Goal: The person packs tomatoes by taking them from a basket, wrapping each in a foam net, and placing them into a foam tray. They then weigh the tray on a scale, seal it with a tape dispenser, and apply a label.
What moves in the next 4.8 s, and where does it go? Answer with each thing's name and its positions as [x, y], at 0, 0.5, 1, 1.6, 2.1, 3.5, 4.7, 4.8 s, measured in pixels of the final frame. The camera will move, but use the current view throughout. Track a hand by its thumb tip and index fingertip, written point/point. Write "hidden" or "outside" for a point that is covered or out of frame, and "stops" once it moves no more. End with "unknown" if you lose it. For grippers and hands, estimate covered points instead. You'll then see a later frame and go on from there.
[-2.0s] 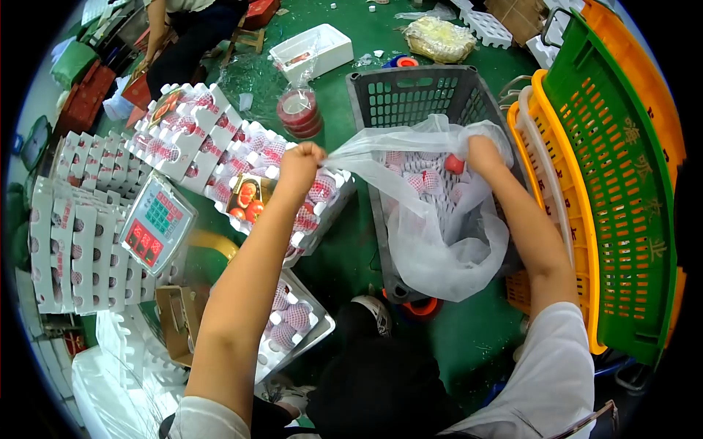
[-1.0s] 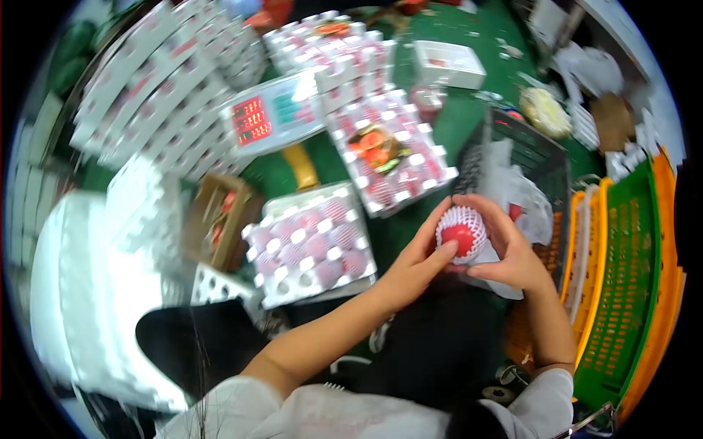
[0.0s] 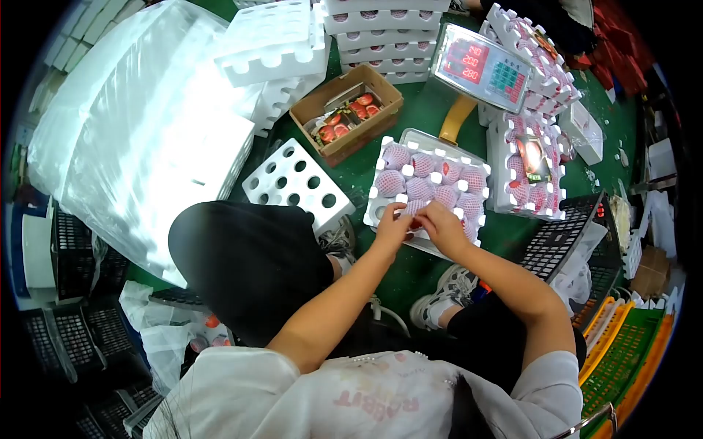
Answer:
white translucent bag liner: [579, 261] [579, 261] [579, 261] [553, 283] [557, 282] [571, 280] stops
tomato in foam net: hidden hidden hidden hidden hidden [388, 207] [415, 226] [415, 226]
orange and blue tape dispenser: [503, 305] [503, 305] [503, 305] [503, 305] [503, 305] hidden [488, 305] [493, 305]
left hand: [414, 216]/[406, 209] [411, 220]/[395, 207] [420, 230]/[422, 212] [455, 220]/[464, 208] [460, 218]/[467, 210] [396, 216]/[389, 203] [389, 146]/[394, 130] [377, 146]/[382, 130]
right hand: [421, 220]/[422, 216] [414, 239]/[409, 232] [596, 268]/[592, 276] [525, 286]/[530, 284] [553, 269]/[556, 271] [497, 296]/[497, 289] [470, 318]/[480, 314] [476, 318]/[481, 313]

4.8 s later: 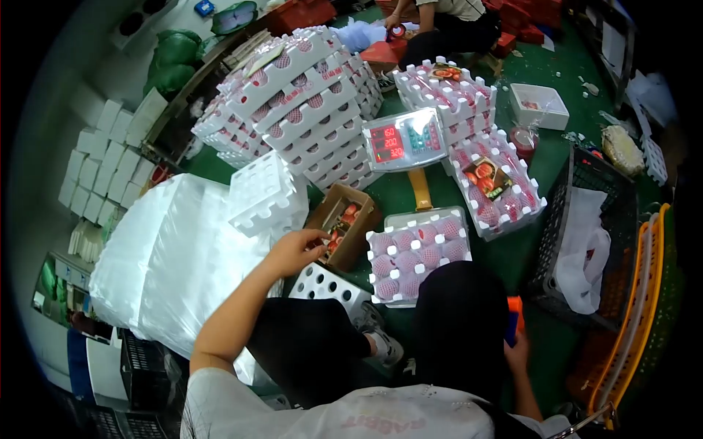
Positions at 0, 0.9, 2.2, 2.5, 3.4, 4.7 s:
tomato in foam net: [411, 284] [412, 290] [414, 345] stops
tomato in foam net: [386, 289] [390, 289] [396, 346] stops
white foam tray of netted tomatoes: [417, 257] [426, 266] [434, 320] stops
orange and blue tape dispenser: [514, 319] [474, 275] [490, 269] [510, 294] [508, 310] [497, 328]
digital platform scale: [404, 139] [404, 139] [406, 140] [397, 138] [381, 182] [405, 184]
left hand: [325, 250]/[328, 238] [389, 233]/[386, 220] [396, 207]/[388, 197] [429, 217]/[415, 220] [409, 221]/[390, 217] [469, 261]/[464, 249]
right hand: [502, 338]/[508, 332] [464, 294]/[474, 294] [478, 294]/[485, 282] [494, 313]/[504, 307] [492, 328]/[502, 323] [475, 351]/[495, 334]

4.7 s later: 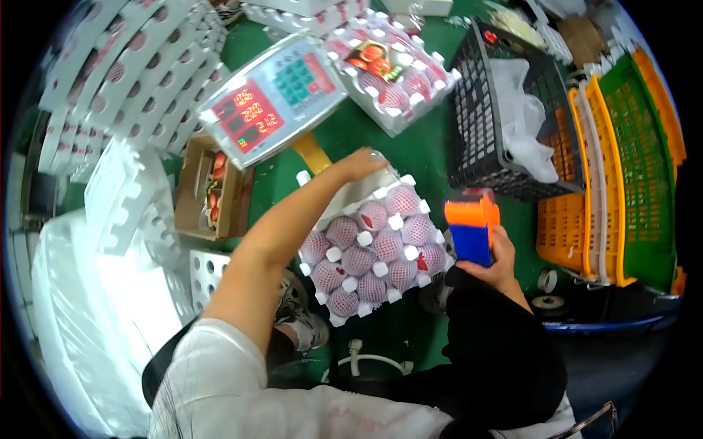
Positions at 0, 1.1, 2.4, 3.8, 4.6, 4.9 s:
orange and blue tape dispenser: [471, 228] [388, 289] [437, 176] [447, 185] [448, 205] [484, 245]
left hand: [388, 162]/[374, 152] [313, 308]/[318, 300] [295, 262]/[301, 263] [282, 261]/[289, 265] [299, 250]/[311, 246] [382, 239]/[377, 212]
right hand: [457, 266]/[473, 237] [417, 336]/[404, 299] [446, 188]/[464, 165] [437, 182]/[459, 186] [449, 206]/[459, 209] [491, 267]/[490, 238]

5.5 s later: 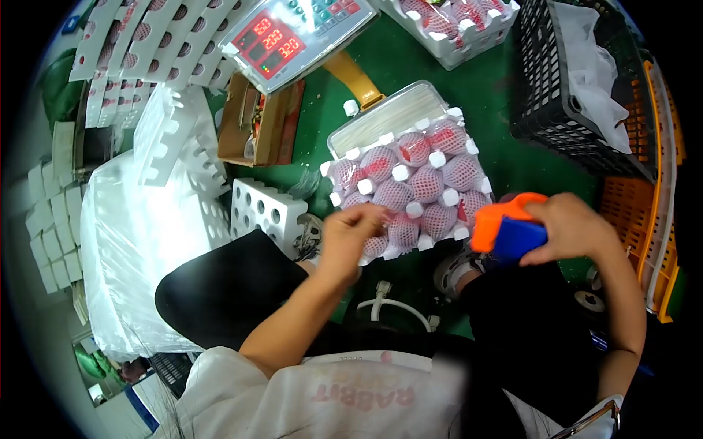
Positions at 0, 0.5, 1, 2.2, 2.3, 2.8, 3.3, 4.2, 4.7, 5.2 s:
orange and blue tape dispenser: [510, 228] [536, 169] [502, 162] [517, 145] [517, 148] [530, 176] [511, 217] [541, 233] [557, 214] [522, 204]
left hand: [380, 211]/[386, 213] [321, 209]/[328, 212] [338, 213]/[342, 211] [334, 207]/[344, 206] [325, 207]/[337, 205] [315, 153]/[310, 152] [475, 207]/[475, 195] [321, 216]/[326, 222] [332, 219]/[338, 222] [346, 215]/[350, 216]
right hand: [528, 266]/[532, 220] [552, 198]/[558, 165] [516, 184]/[531, 168] [512, 158]/[525, 158] [515, 159]/[528, 164] [530, 193]/[536, 179] [509, 257]/[521, 206] [551, 262]/[556, 226] [563, 239]/[569, 208] [526, 224]/[542, 212]

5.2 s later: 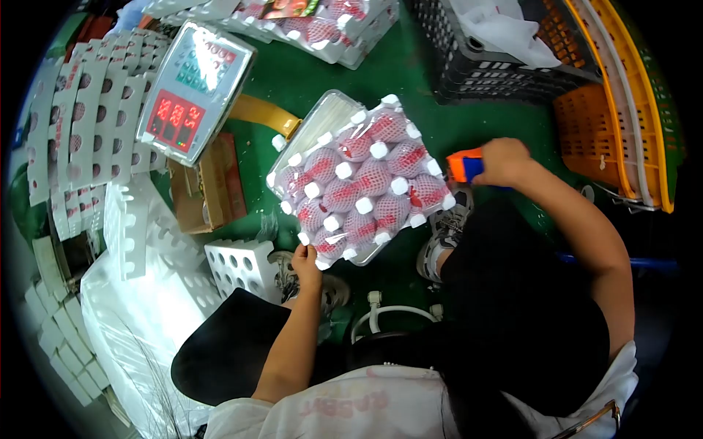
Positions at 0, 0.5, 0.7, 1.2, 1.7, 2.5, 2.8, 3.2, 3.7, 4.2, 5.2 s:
tomato in foam net: [359, 226] [359, 226] [359, 226] [362, 226] [378, 222] [265, 4] hidden hidden hidden hidden hidden
tomato in foam net: [330, 241] [330, 241] [330, 241] [332, 240] [341, 230] outside hidden hidden hidden hidden hidden
white foam tray of netted tomatoes: [359, 183] [359, 183] [359, 183] [358, 181] [385, 175] outside outside stops
orange and blue tape dispenser: [470, 166] [498, 148] [508, 178] stops
stack of printed tomato labels: hidden hidden hidden hidden hidden hidden hidden [188, 218] [202, 205] [204, 200] [92, 312]
left hand: [310, 244]/[314, 243] [296, 251]/[300, 247] [303, 249]/[315, 242] [305, 234]/[317, 225] [318, 223]/[304, 201] outside outside [200, 269]/[199, 261] [205, 190]/[194, 189] [217, 189]/[201, 195] [125, 315]/[47, 275]
right hand: [480, 184]/[493, 165] [491, 163]/[506, 163] [471, 164]/[479, 159] [437, 178]/[435, 161] [464, 163]/[458, 152] outside [363, 14]/[360, 18] [520, 117]/[511, 112] [527, 236]/[543, 182] [527, 258]/[541, 197] [61, 294]/[85, 275]

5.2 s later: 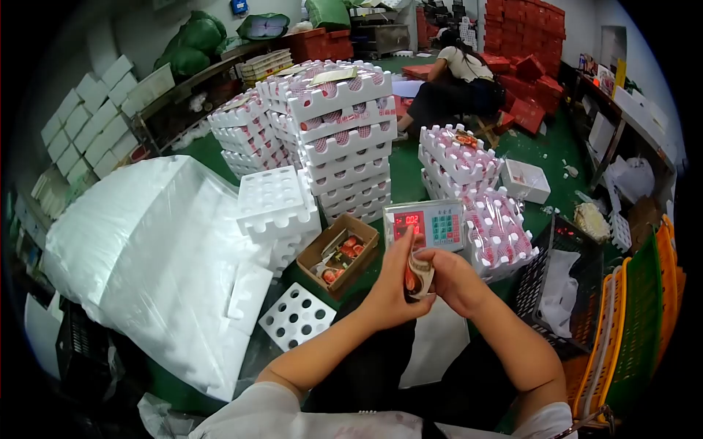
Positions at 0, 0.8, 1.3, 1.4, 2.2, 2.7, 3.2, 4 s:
stack of printed tomato labels: [417, 274] [419, 276] [408, 271] [406, 272] [407, 267] [370, 267] [314, 287] hidden
printed tomato label: hidden hidden hidden hidden hidden [492, 186] [493, 222] [494, 224]
left hand: [431, 296]/[412, 227] [417, 270]/[435, 245] [379, 240]/[421, 241] [380, 240]/[419, 244] [385, 240]/[416, 244] [347, 243]/[368, 241] [319, 277]/[314, 280] [342, 290]/[337, 278]
right hand: [436, 257]/[412, 256] [464, 258]/[444, 261] [394, 329]/[406, 260] [391, 321]/[401, 261] [407, 305]/[401, 267] [519, 204]/[515, 205] [494, 243]/[496, 230] [588, 299]/[584, 298]

